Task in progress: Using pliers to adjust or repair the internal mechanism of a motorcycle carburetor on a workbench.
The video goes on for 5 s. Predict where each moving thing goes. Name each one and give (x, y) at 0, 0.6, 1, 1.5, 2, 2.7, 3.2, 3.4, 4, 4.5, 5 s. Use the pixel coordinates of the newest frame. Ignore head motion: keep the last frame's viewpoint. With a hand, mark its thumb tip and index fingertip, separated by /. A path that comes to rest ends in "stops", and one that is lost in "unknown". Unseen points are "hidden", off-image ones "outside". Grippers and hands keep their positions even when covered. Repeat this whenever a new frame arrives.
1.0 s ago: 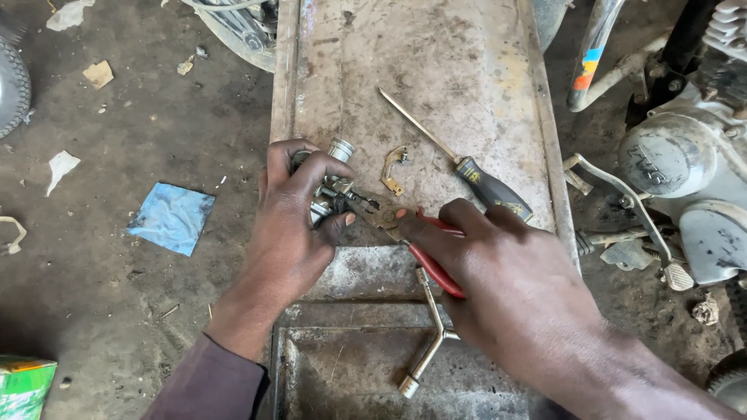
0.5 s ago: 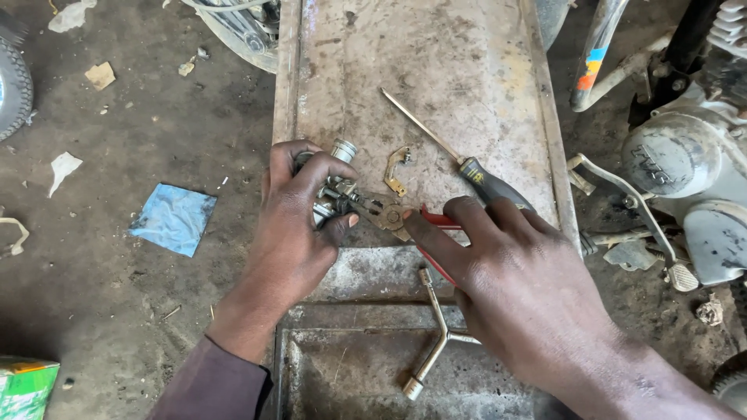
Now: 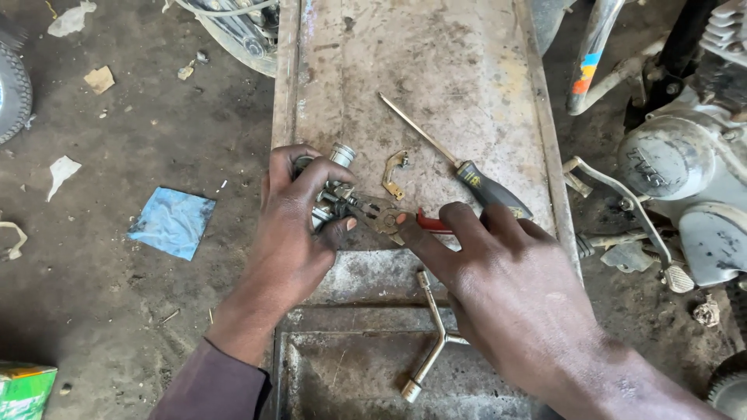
silver carburetor: (329, 191) (327, 190) (326, 190) (328, 191) (327, 191) (327, 190) (326, 190) (326, 190) (325, 191) (326, 191) (333, 206)
red-handled pliers: (411, 228) (409, 227) (408, 227) (407, 238) (409, 227) (403, 239) (410, 237) (434, 226) (420, 222) (422, 221) (425, 218)
left hand: (349, 223)/(351, 188) (344, 223)/(350, 188) (348, 223)/(348, 188) (350, 223)/(348, 188) (351, 221)/(348, 190) (347, 225)/(345, 190) (346, 222)/(347, 186) (353, 218)/(348, 186) (347, 221)/(349, 186) (344, 220)/(344, 162) (309, 176)/(310, 164)
right hand: (476, 288)/(411, 224) (457, 289)/(404, 223) (478, 279)/(409, 224) (456, 295)/(399, 220) (482, 287)/(408, 224) (450, 299)/(396, 224) (434, 279)/(425, 218) (457, 295)/(449, 216) (444, 256)/(427, 212) (440, 260)/(430, 222) (437, 209)/(416, 170)

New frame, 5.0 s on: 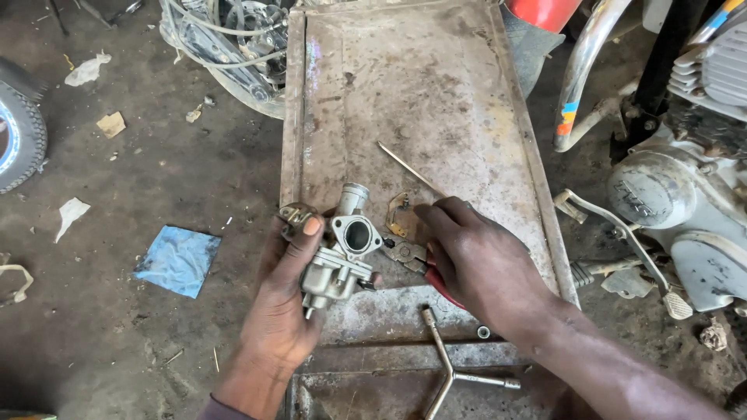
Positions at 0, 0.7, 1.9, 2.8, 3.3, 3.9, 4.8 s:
silver carburetor: (342, 251) (346, 255) (336, 235) (353, 240) (350, 239) (360, 240) (362, 241)
small brass bracket: (396, 213) (403, 216) (373, 234) (361, 229) (356, 230) (369, 225) (367, 228)
left hand: (320, 225)/(320, 212) (311, 222)/(327, 222) (344, 237)/(339, 206) (369, 252)/(345, 201) (361, 251)/(341, 202) (344, 241)/(347, 207) (348, 236)/(346, 207)
right hand: (438, 248)/(417, 212) (432, 228)/(415, 221) (385, 232)/(376, 220) (389, 244)/(380, 227) (385, 250)/(381, 237) (397, 248)/(391, 234) (393, 255)/(385, 240)

